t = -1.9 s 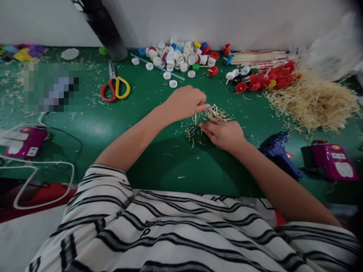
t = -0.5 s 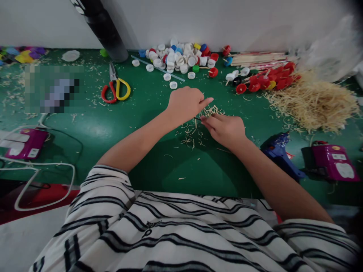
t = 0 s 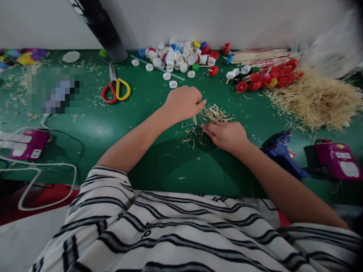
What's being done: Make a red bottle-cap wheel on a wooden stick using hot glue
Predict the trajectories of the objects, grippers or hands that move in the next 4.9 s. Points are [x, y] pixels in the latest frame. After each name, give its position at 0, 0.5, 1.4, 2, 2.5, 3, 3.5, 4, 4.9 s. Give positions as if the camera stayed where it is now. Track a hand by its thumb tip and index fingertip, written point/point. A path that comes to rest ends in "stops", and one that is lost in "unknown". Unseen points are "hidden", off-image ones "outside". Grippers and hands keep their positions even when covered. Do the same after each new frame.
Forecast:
slim black craft knife: [200, 126] [199, 118] [200, 120] [201, 126] [201, 126] [201, 123] [201, 119] [201, 127] [201, 121]
left hand: [203, 103]/[193, 111] [194, 111]/[201, 102] [196, 106]/[201, 104] [197, 109]/[202, 105] [196, 114]/[204, 106] [195, 110]/[203, 104] [197, 108]/[204, 105] [195, 110]/[200, 106] [200, 108]/[203, 106]
right hand: [205, 130]/[205, 129] [203, 123]/[204, 122] [205, 123]/[205, 124] [205, 128]/[204, 126] [205, 128]/[203, 126] [206, 127]/[205, 125] [205, 123]/[203, 121] [206, 130]/[204, 127] [205, 124]/[205, 122]

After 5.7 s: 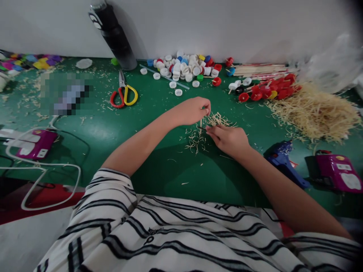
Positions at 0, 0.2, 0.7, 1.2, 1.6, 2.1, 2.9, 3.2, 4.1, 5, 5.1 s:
thin wooden stick: [201, 122] [201, 123] [201, 123] [200, 123] [201, 124] [202, 125] [233, 148] [233, 149] [142, 114] [137, 117] [137, 118]
slim black craft knife: [205, 128] [205, 134] [206, 130] [206, 134] [207, 135] [213, 140] [200, 163] [201, 160] [220, 140] [202, 132] [198, 133]
left hand: [207, 112]/[206, 117] [208, 109]/[206, 117] [208, 106]/[200, 118] [207, 106]/[198, 119] [209, 108]/[202, 121] [213, 111]/[205, 121] [227, 103]/[223, 140] [228, 105]/[221, 141] [128, 96]/[134, 115] [121, 102]/[127, 118] [121, 103]/[127, 118]
right hand: [209, 133]/[207, 130] [209, 137]/[207, 134] [210, 133]/[208, 132] [212, 136]/[209, 134] [212, 136]/[210, 134] [210, 142]/[207, 134] [200, 174]/[200, 160] [197, 172]/[197, 159] [220, 142]/[213, 138] [202, 133]/[201, 134] [197, 136]/[196, 135]

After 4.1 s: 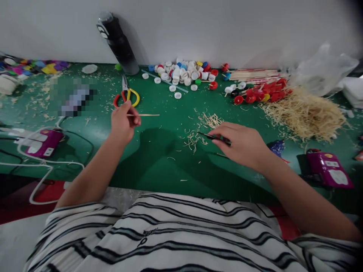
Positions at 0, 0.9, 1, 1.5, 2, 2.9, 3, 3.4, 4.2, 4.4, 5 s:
thin wooden stick: [143, 115] [139, 118] [138, 118] [132, 116] [137, 118] [139, 120] [140, 121] [140, 120] [143, 122] [144, 123] [147, 124]
slim black craft knife: [216, 138] [200, 132] [196, 134] [161, 126] [196, 129] [213, 126] [205, 125] [189, 113] [220, 126] [224, 141] [224, 120]
small pile of wood shavings: [212, 122] [210, 120] [210, 121] [212, 124] [210, 122] [208, 118] [205, 119] [203, 121] [220, 131] [222, 124] [221, 124]
left hand: [131, 98]/[136, 115] [124, 104]/[129, 118] [124, 104]/[129, 118] [113, 104]/[126, 117] [121, 107]/[132, 119] [128, 108]/[137, 123] [129, 109]/[137, 123] [128, 109]/[136, 121] [134, 111]/[140, 124] [135, 111]/[141, 124] [139, 114]/[143, 126]
right hand: [216, 141]/[209, 137] [199, 133]/[199, 134] [194, 136]/[193, 135] [167, 132]/[165, 131] [195, 131]/[195, 130] [212, 129]/[211, 127] [203, 128]/[203, 126] [188, 106]/[191, 104] [216, 123]/[218, 123] [221, 143]/[220, 143] [223, 123]/[223, 123]

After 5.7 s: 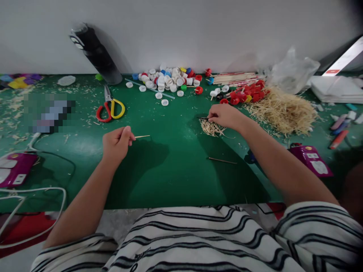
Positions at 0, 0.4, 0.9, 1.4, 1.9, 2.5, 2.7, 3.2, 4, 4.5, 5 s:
thin wooden stick: [138, 137] [134, 130] [154, 132] [191, 123] [192, 125] [191, 129] [191, 129] [191, 129] [189, 128] stops
slim black craft knife: [206, 118] [215, 115] [233, 116] [204, 136] [200, 130] [196, 128] [195, 128] [197, 131] [193, 128] [193, 131] [192, 128]
left hand: [128, 128]/[134, 139] [131, 132]/[134, 133] [153, 130]/[155, 131] [192, 121]/[195, 115] [196, 121]/[200, 114] [192, 117]/[198, 117] [192, 117]/[198, 116] [192, 116]/[198, 117] [190, 115]/[195, 115] stops
right hand: [209, 119]/[209, 120] [217, 118]/[216, 118] [232, 111]/[228, 104] [206, 138]/[198, 136] [205, 134]/[198, 132] [203, 133]/[197, 132] [202, 133]/[198, 134] [204, 136]/[198, 136] [199, 132]/[195, 132] [201, 136]/[196, 136] [198, 132]/[195, 133]

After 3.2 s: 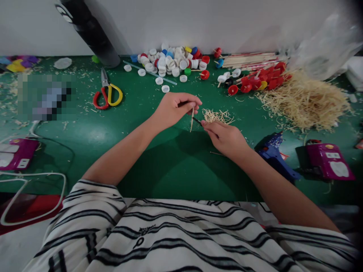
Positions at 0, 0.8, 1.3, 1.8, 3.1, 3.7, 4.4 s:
slim black craft knife: [199, 122] [195, 119] [195, 122] [193, 119] [196, 129] [196, 128] [203, 132]
left hand: [194, 105]/[201, 106] [192, 104]/[197, 104] [191, 102]/[195, 103] [192, 103]/[196, 104] [190, 103]/[193, 104] [190, 107]/[195, 108] [197, 112]/[203, 114]
right hand: [206, 128]/[200, 128] [201, 124]/[196, 123] [202, 128]/[198, 127] [200, 124]/[197, 124] [202, 134]/[199, 134] [203, 133]/[201, 133] [211, 135]/[207, 135]

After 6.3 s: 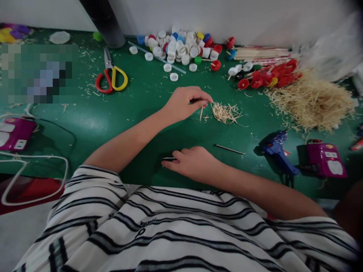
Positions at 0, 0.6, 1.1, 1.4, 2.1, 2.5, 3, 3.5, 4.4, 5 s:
slim black craft knife: [170, 159] [214, 117] [214, 112] [225, 107] [246, 101] [226, 119] [213, 118] [211, 115] [205, 108] [203, 109]
small pile of wood shavings: [226, 113] [223, 110] [224, 109] [224, 112] [225, 105] stops
left hand: [207, 101]/[211, 104] [202, 100]/[208, 101] [204, 103]/[211, 105] [204, 102]/[211, 103] [203, 101]/[213, 103] [201, 100]/[212, 101] [211, 102]/[215, 96] [211, 103]/[211, 101] [207, 100]/[205, 100] [205, 100]/[203, 99]
right hand: [175, 163]/[164, 163] [228, 124]/[215, 120] [224, 119]/[212, 115] [231, 112]/[220, 104] [242, 103]/[242, 93] [223, 118]/[218, 118] [214, 118]/[207, 117] [214, 116]/[208, 113] [213, 110]/[208, 114] [209, 113]/[207, 117]

